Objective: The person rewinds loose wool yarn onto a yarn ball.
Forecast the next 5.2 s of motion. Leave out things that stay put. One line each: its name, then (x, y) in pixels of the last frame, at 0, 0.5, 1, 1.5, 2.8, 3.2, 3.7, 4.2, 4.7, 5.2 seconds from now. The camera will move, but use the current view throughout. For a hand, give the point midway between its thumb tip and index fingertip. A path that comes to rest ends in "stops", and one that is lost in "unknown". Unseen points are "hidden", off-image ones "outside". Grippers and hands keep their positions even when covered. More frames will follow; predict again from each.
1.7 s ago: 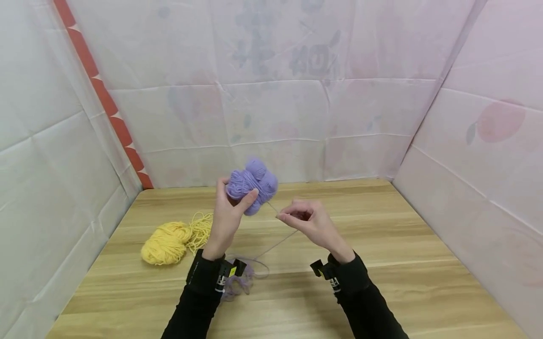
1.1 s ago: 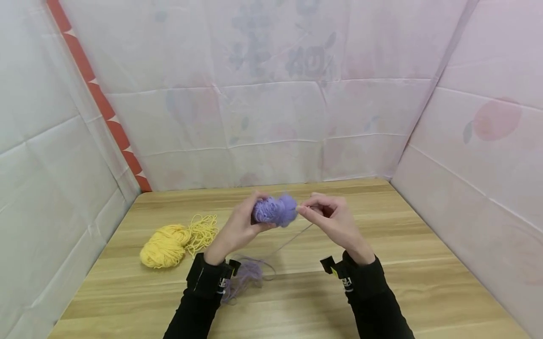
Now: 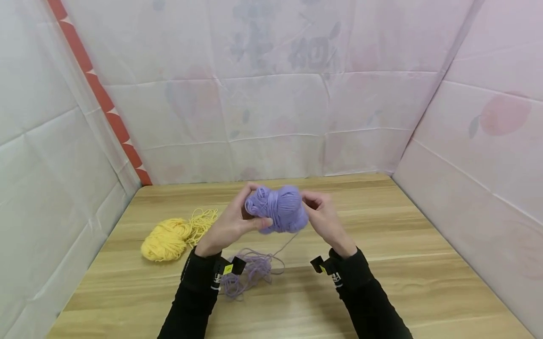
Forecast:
purple yarn ball: (277, 209) (265, 189) (260, 186) (272, 196) (284, 226) (278, 221) (268, 199) (260, 189) (270, 196) (278, 213)
left hand: (279, 210) (266, 191) (263, 188) (277, 201) (286, 228) (280, 223) (268, 202) (263, 192) (277, 201) (285, 218)
right hand: (300, 205) (292, 209) (292, 213) (301, 211) (304, 210) (302, 216) (300, 218) (292, 221) (297, 218) (305, 214)

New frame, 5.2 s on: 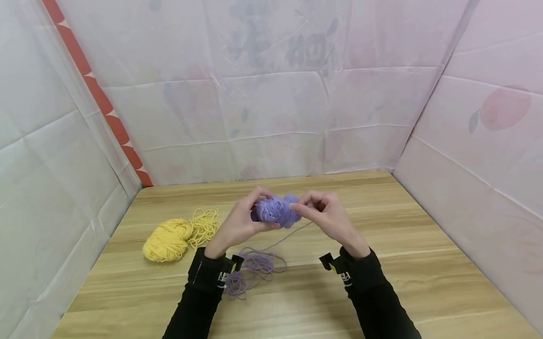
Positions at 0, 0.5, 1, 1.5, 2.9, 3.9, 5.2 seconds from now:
purple yarn ball: (277, 211) (284, 227) (281, 224) (272, 209) (273, 204) (278, 224) (248, 183)
left hand: (285, 216) (287, 230) (283, 226) (273, 209) (280, 211) (281, 227) (251, 185)
right hand: (304, 212) (306, 211) (298, 211) (297, 219) (304, 207) (297, 212) (289, 219)

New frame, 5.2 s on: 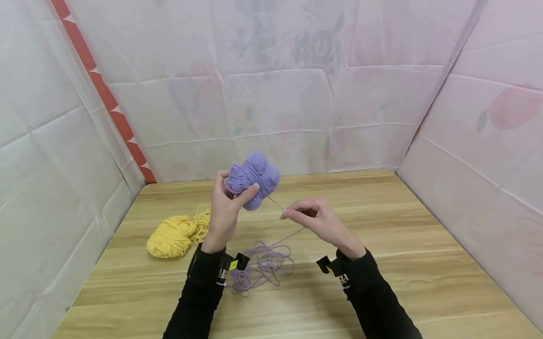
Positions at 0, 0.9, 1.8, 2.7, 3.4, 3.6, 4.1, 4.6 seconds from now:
purple yarn ball: (253, 180) (284, 215) (278, 214) (260, 185) (279, 207) (284, 219) (286, 226) (280, 216)
left hand: (255, 182) (291, 220) (280, 216) (262, 187) (285, 213) (289, 223) (288, 230) (282, 218)
right hand: (294, 217) (307, 210) (299, 211) (290, 218) (304, 213) (307, 211) (303, 211) (296, 214)

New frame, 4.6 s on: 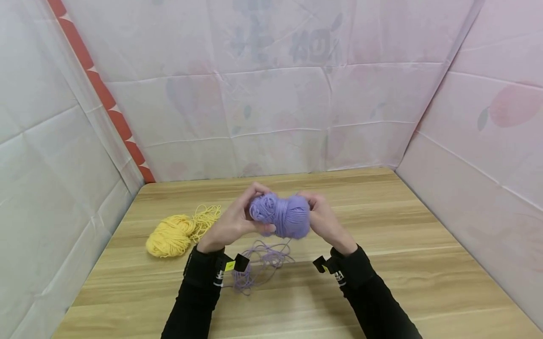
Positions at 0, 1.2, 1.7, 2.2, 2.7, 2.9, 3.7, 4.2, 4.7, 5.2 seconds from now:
purple yarn ball: (280, 215) (257, 181) (275, 198) (288, 223) (281, 220) (280, 215) (262, 184) (261, 186) (271, 195) (287, 219)
left hand: (282, 217) (260, 185) (281, 204) (292, 227) (283, 223) (280, 218) (262, 187) (266, 190) (278, 201) (292, 223)
right hand: (296, 213) (300, 217) (308, 209) (310, 207) (302, 209) (300, 212) (294, 219) (299, 218) (310, 208) (312, 205)

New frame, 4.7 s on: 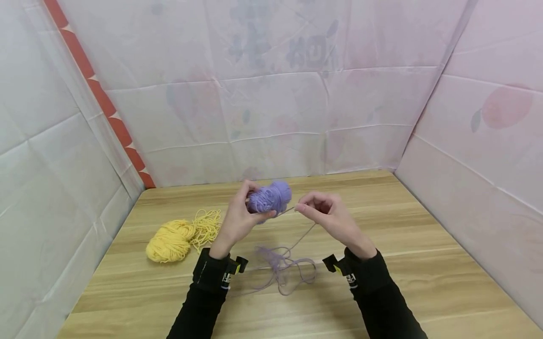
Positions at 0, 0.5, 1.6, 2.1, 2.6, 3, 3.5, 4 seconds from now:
purple yarn ball: (270, 199) (286, 222) (279, 217) (278, 211) (262, 194) (254, 188) (265, 189) (272, 199)
left hand: (277, 204) (290, 226) (282, 217) (276, 212) (261, 199) (251, 188) (260, 184) (269, 189)
right hand: (308, 211) (309, 208) (304, 209) (317, 197) (308, 205) (289, 223) (280, 224) (293, 222)

